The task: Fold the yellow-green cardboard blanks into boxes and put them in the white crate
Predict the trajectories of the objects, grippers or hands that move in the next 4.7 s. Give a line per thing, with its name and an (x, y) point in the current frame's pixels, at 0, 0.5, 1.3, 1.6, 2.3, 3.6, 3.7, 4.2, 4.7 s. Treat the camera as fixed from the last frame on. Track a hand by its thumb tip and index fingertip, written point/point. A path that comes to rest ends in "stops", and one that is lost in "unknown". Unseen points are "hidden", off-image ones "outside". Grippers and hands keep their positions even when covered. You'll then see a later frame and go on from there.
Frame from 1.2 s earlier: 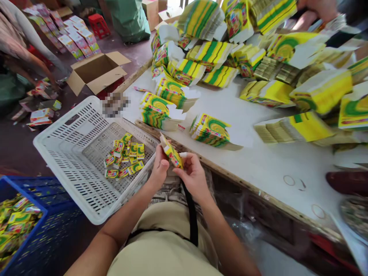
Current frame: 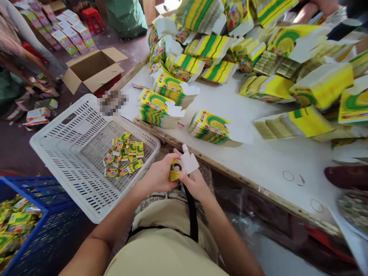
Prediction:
yellow-green cardboard box: (177, 168) (172, 168) (145, 154) hidden hidden hidden hidden hidden hidden
yellow-green cardboard box: (215, 123) (215, 123) (215, 123) (220, 119) (164, 154) (175, 167) (172, 172) (170, 169) (140, 153)
left hand: (176, 180)/(181, 158) (172, 177)/(171, 161) (148, 166)/(141, 149) (152, 169)/(148, 156) (158, 161)/(170, 148) (174, 180)/(177, 163) (173, 179)/(176, 160) (172, 179)/(170, 162) (144, 164)/(137, 149)
right hand: (176, 170)/(176, 149) (180, 173)/(172, 166) (201, 146)/(211, 131) (222, 134)/(230, 124) (173, 167)/(175, 160) (170, 175)/(173, 154) (172, 174)/(168, 159) (178, 175)/(172, 170) (203, 147)/(210, 133)

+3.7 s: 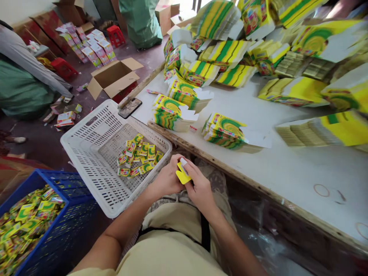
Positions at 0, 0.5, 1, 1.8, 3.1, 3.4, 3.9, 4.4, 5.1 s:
yellow-green cardboard box: (183, 173) (182, 170) (153, 154) hidden hidden hidden hidden hidden hidden
yellow-green cardboard box: (228, 126) (228, 126) (228, 126) (170, 157) (186, 170) (182, 170) (183, 174) (187, 174) (183, 169)
left hand: (185, 181)/(188, 162) (183, 181)/(182, 164) (156, 164)/(150, 149) (165, 151)/(175, 150) (193, 183)/(187, 157) (190, 187)/(187, 162) (186, 186)/(181, 167) (189, 186)/(186, 167) (184, 179)/(183, 155)
right hand: (184, 176)/(180, 160) (190, 177)/(184, 172) (216, 150)/(224, 137) (174, 178)/(182, 163) (190, 165)/(186, 154) (182, 179)/(178, 161) (188, 182)/(181, 176) (187, 181)/(181, 171) (183, 175)/(179, 161)

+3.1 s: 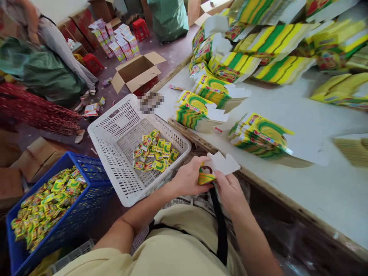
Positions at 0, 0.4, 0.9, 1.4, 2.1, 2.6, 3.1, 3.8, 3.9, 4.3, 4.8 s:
yellow-green cardboard box: (208, 173) (203, 173) (203, 177) (208, 178) (205, 172) (202, 169) hidden hidden hidden hidden hidden
yellow-green cardboard box: (268, 131) (268, 131) (268, 131) (268, 131) (268, 131) (268, 131) (268, 126) (190, 156) (208, 158) (213, 164) (216, 183)
left hand: (214, 188)/(211, 159) (210, 192)/(209, 164) (206, 190)/(201, 169) (209, 191)/(207, 170) (203, 182)/(205, 157) (193, 173)/(195, 159) (187, 167)/(185, 154) (183, 148)/(197, 153) (198, 160)/(205, 155) (202, 171)/(201, 144) (220, 199)/(222, 168)
right hand: (214, 169)/(209, 156) (203, 182)/(201, 163) (208, 186)/(200, 179) (207, 185)/(201, 174) (204, 179)/(201, 163) (207, 175)/(213, 156) (277, 138)/(285, 132) (196, 181)/(202, 169) (214, 173)/(216, 168) (231, 174)/(226, 174) unknown

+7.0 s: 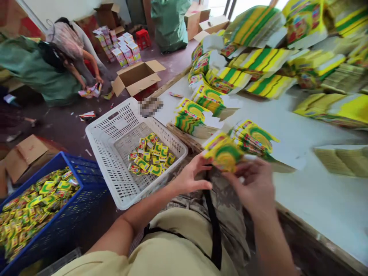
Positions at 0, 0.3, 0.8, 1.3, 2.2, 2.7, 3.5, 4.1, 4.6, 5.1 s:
yellow-green cardboard box: (223, 153) (189, 160) (204, 166) (204, 177) (199, 176) (194, 170) hidden hidden hidden hidden
yellow-green cardboard box: (259, 136) (259, 136) (259, 136) (259, 136) (259, 136) (259, 136) (243, 149) (206, 171) (203, 172) (203, 184)
left hand: (211, 187)/(213, 158) (186, 149)/(193, 155) (196, 161)/(195, 159) (208, 194)/(208, 167) (200, 189)/(196, 169) (189, 179)/(189, 162) (214, 191)/(211, 157) (195, 165)/(199, 158) (206, 192)/(203, 159) (199, 193)/(207, 173)
right hand: (226, 170)/(248, 161) (189, 184)/(196, 170) (214, 178)/(213, 175) (216, 179)/(237, 160) (206, 185)/(202, 175) (204, 177)/(209, 160) (235, 162)/(251, 163) (207, 181)/(210, 175) (214, 181)/(204, 179) (206, 177)/(201, 161)

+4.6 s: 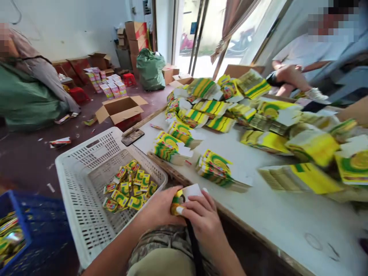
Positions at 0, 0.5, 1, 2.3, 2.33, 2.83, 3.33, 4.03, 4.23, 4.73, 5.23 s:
yellow-green cardboard box: (181, 202) (182, 215) (178, 201) hidden hidden hidden hidden hidden hidden hidden hidden
yellow-green cardboard box: (219, 163) (219, 163) (219, 163) (219, 163) (219, 163) (195, 171) (168, 186) (176, 199) (181, 204) (176, 205) (178, 204)
left hand: (185, 224)/(181, 188) (180, 226)/(185, 203) (173, 213)/(176, 196) (160, 199)/(162, 188) (160, 200)/(163, 188) (179, 211)/(178, 185) (159, 185)/(165, 177) (183, 212)/(181, 192) (182, 220)/(182, 187) (177, 216)/(177, 189) (175, 217)/(177, 198)
right hand: (191, 210)/(182, 208) (184, 206)/(179, 190) (186, 207)/(179, 197) (222, 168)/(220, 163) (222, 169)/(220, 163) (198, 181)/(206, 170) (174, 200)/(173, 195) (186, 200)/(193, 182) (189, 194)/(178, 188) (179, 211)/(170, 197) (183, 215)/(178, 209)

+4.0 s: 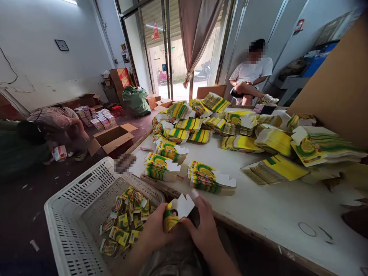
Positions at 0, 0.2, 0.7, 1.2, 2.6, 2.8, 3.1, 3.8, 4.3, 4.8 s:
yellow-green cardboard box: (172, 215) (178, 220) (173, 222) (175, 221) hidden hidden hidden hidden hidden hidden
yellow-green cardboard box: (204, 171) (204, 171) (204, 171) (204, 171) (164, 207) (174, 212) (174, 214) (178, 223) (174, 223) (153, 208)
left hand: (181, 228)/(177, 208) (183, 238)/(177, 202) (178, 235)/(173, 206) (176, 237)/(175, 215) (160, 210)/(165, 200) (171, 217)/(170, 203) (169, 228)/(161, 191) (181, 244)/(180, 216) (175, 240)/(173, 215) (156, 223)/(151, 204)
right hand: (181, 214)/(185, 194) (183, 207)/(174, 205) (177, 228)/(167, 215) (183, 232)/(177, 226) (169, 227)/(173, 219) (175, 223)/(176, 218) (189, 217)/(180, 217) (178, 229)/(175, 207) (184, 228)/(177, 224) (194, 200)/(195, 185)

